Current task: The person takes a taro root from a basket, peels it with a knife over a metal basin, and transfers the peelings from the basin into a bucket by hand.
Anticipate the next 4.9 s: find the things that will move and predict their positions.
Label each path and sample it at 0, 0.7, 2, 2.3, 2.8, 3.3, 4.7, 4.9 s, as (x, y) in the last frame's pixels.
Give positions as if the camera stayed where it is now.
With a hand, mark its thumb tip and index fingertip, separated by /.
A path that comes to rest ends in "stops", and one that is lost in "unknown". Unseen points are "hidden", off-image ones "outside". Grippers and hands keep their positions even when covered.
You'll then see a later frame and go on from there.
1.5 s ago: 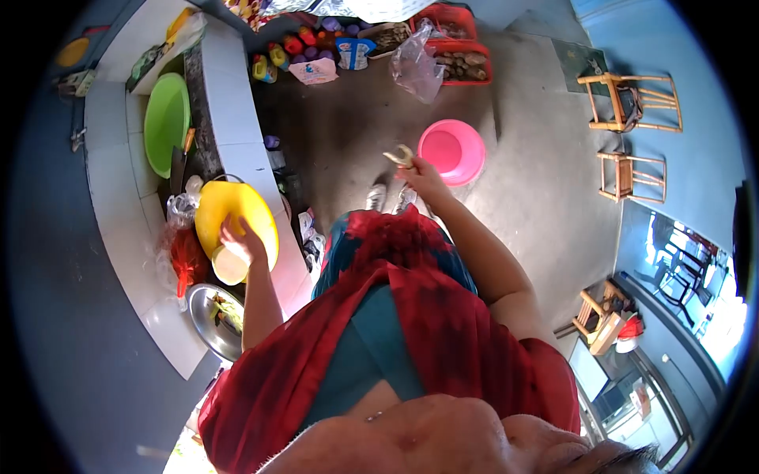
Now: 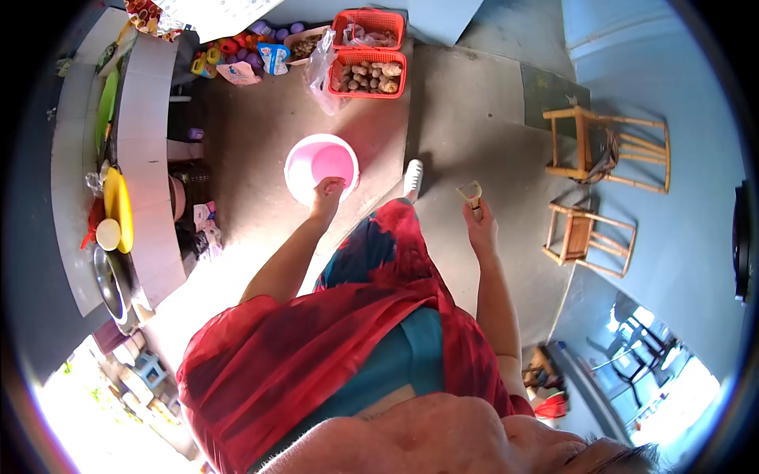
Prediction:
large brown taro root: (388, 87) (388, 87) (396, 81) (403, 80) (388, 97) (362, 185) (243, 351) (222, 346)
white vegetable peeler: (474, 201) (466, 67) hidden (407, 38) (399, 8) (358, 71) (154, 281) (145, 284)
left hand: (343, 185)/(343, 181) (363, 103)/(362, 103) (395, 124)/(393, 125) (403, 80)/(380, 80) (383, 42)/(371, 47) (348, 226)/(334, 185) (182, 413)/(177, 392) (159, 401)/(156, 380)
right hand: (465, 206)/(473, 199) (461, 56)/(462, 56) (389, 65)/(390, 61) (395, 41)/(397, 44) (379, 3)/(381, 18) (348, 87)/(351, 92) (148, 293)/(145, 289) (139, 291)/(134, 291)

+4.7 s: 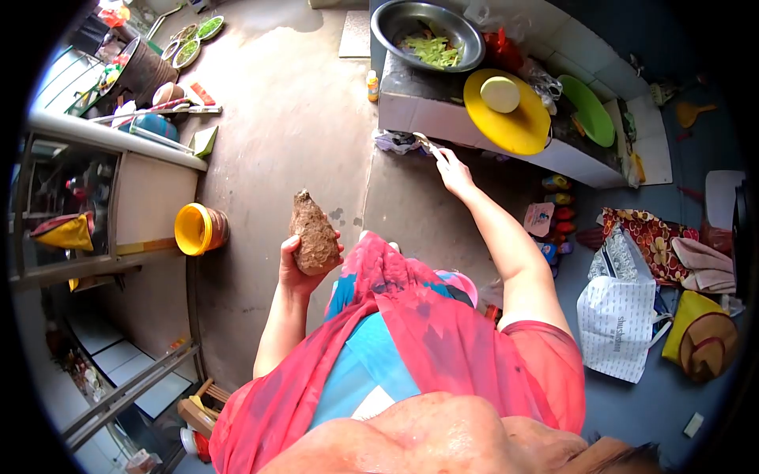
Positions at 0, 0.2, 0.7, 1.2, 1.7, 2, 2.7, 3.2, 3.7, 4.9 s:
large brown taro root: (313, 235) (323, 157) (370, 50) (466, 27) (486, 20) (475, 17) (426, 1) (418, 7) outside outside
white vegetable peeler: (431, 147) (421, 109) (426, 89) (426, 89) (426, 89) hidden hidden hidden hidden hidden
broad dark steel knife: (568, 116) (568, 116) (568, 116) (565, 108) (563, 109) (579, 98) (406, 20) (442, 41) (399, 14) (436, 43)
left hand: (294, 236)/(322, 217) (304, 165)/(332, 153) (348, 58)/(371, 67) (445, 25)/(452, 38) (467, 18)/(470, 32) (471, 15)/(462, 24) (433, 10)/(432, 13) (427, 15)/(421, 20) (423, 4)/(422, 9) (430, 7)/(418, 0)
right hand: (438, 162)/(439, 150) (429, 119)/(429, 104) (442, 88)/(440, 83) (573, 123)/(578, 118) (572, 117)/(577, 112) (571, 93)/(571, 102) (440, 10)/(438, 6) (452, 43)/(455, 49) (439, 6)/outside (456, 42)/(459, 47)

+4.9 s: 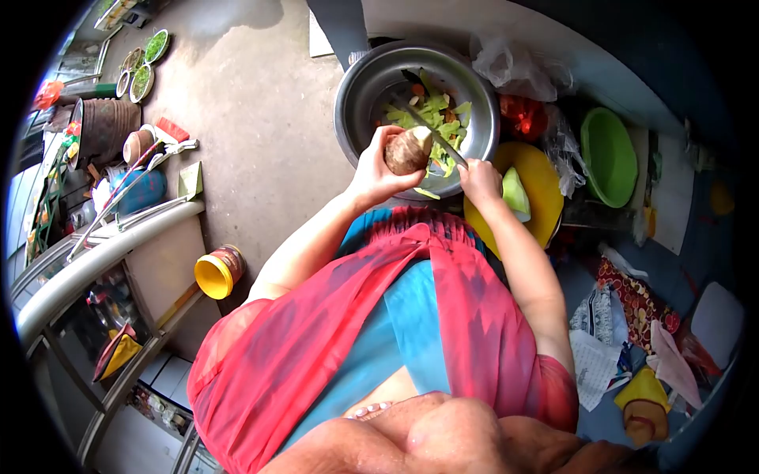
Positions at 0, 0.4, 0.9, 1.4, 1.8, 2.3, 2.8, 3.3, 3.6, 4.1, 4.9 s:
large brown taro root: (407, 152) (413, 143) (412, 154) (400, 154) (398, 151) (398, 155) (400, 159) (398, 156) (406, 158) (401, 129) (399, 160)
broad dark steel knife: (433, 133) (386, 120) (411, 115) (385, 135) (371, 146) (415, 126) (386, 139) (386, 133) (426, 125) (374, 151) (420, 134)
left hand: (423, 171)/(402, 131) (393, 115)/(419, 120) (393, 126)/(418, 132) (381, 129)/(405, 133) (380, 130)/(401, 134) (377, 131)/(405, 137) (385, 129)/(403, 135) (381, 131)/(401, 136) (386, 133)/(408, 136) (383, 118)/(413, 122) (381, 136)/(408, 142)
right hand: (461, 165)/(464, 169) (450, 160)/(443, 133) (456, 147)/(452, 134) (445, 157)/(438, 140) (438, 162)/(429, 143) (445, 156)/(442, 144) (443, 164)/(434, 145) (441, 163)/(435, 147) (455, 155)/(452, 148) (446, 174)/(433, 147) (457, 167)/(449, 156)

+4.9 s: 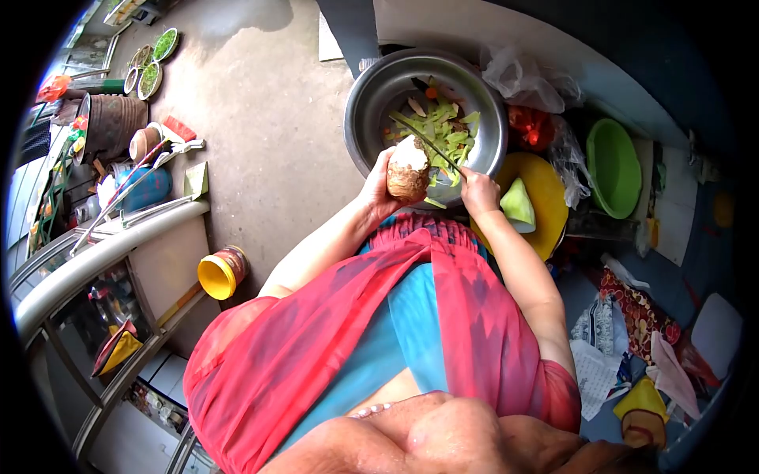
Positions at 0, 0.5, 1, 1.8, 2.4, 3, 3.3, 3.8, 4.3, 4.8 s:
large brown taro root: (408, 169) (408, 172) (408, 171) (414, 169) (413, 167) (415, 162) (412, 139) (408, 172) (411, 142) (412, 137)
broad dark steel knife: (429, 143) (401, 147) (385, 152) (439, 131) (440, 134) (442, 136) (382, 162) (426, 144) (386, 162) (381, 157)
left hand: (392, 145)/(418, 152) (394, 144)/(419, 152) (393, 140)/(413, 146) (399, 140)/(423, 146) (398, 137)/(423, 143) (399, 136)/(426, 141) (392, 130)/(419, 133) (395, 146)/(418, 153) (394, 133)/(421, 140) (392, 129)/(419, 136)
right hand: (465, 178)/(457, 166) (450, 172)/(442, 154) (444, 175)/(434, 155) (472, 166)/(466, 157) (471, 166)/(467, 157) (468, 174)/(466, 165) (455, 186)/(441, 158) (459, 174)/(452, 159) (453, 177)/(441, 152) (450, 178)/(439, 154)

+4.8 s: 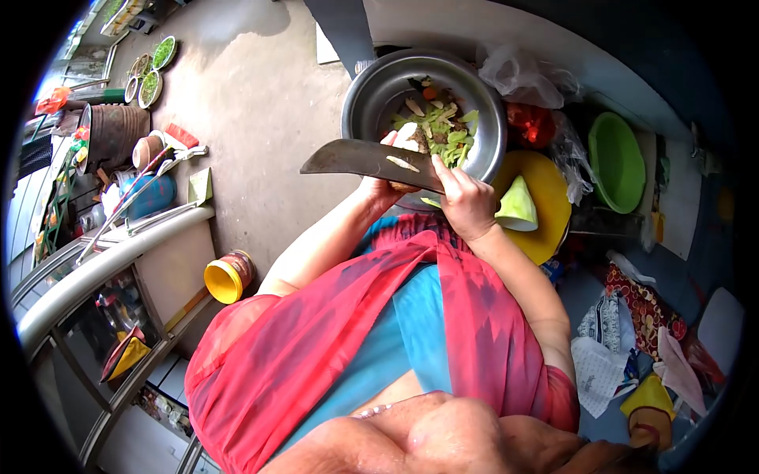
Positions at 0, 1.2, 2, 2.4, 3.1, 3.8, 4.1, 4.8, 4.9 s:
large brown taro root: (408, 140) (407, 172) (408, 145) (404, 173) (408, 179) (409, 168) (408, 139) stops
broad dark steel knife: (377, 161) (385, 149) (382, 167) (394, 140) (383, 153) (434, 137) (378, 160) stops
left hand: (388, 133)/(416, 138) (392, 139)/(417, 146) (387, 139)/(412, 143) (386, 142)/(411, 149) (392, 148)/(411, 153) (392, 139)/(419, 147) (388, 139)/(409, 142) (387, 131)/(411, 133) (391, 131)/(414, 134)
right hand: (447, 179)/(435, 157) (452, 179)/(438, 154) (454, 189)/(438, 160) (451, 178)/(442, 158) (447, 174)/(439, 158) (462, 169)/(459, 156) (450, 186)/(435, 159) (445, 183)/(435, 157) (447, 175)/(437, 151)

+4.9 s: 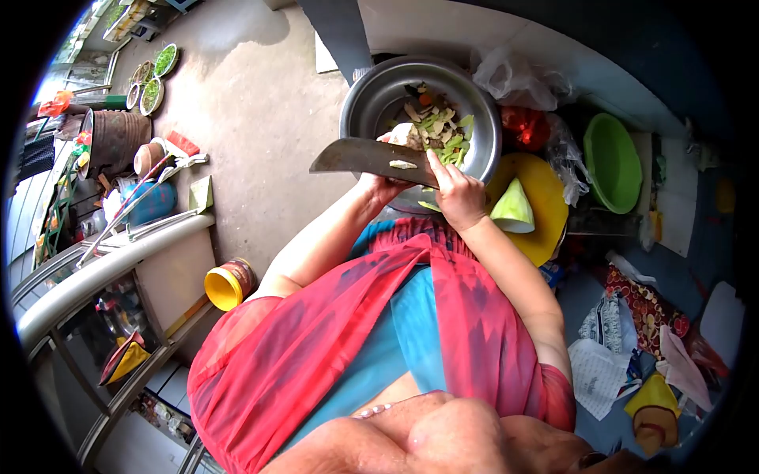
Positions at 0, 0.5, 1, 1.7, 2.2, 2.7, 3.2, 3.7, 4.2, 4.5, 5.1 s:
large brown taro root: (403, 139) (405, 141) (400, 172) (402, 146) (405, 168) (405, 168) (408, 166) (407, 173) (400, 134) (400, 140) (396, 168)
broad dark steel knife: (378, 159) (380, 157) (387, 149) (372, 164) (385, 141) (400, 134) (431, 134) (419, 139) (365, 156) (366, 176) (378, 149)
right hand: (442, 176)/(432, 153) (446, 184)/(434, 160) (442, 183)/(432, 164) (441, 185)/(429, 162) (442, 173)/(434, 157) (452, 174)/(444, 155) (457, 163)/(454, 153) (455, 170)/(446, 155) (443, 178)/(425, 152) (443, 186)/(423, 156) (445, 177)/(429, 155)

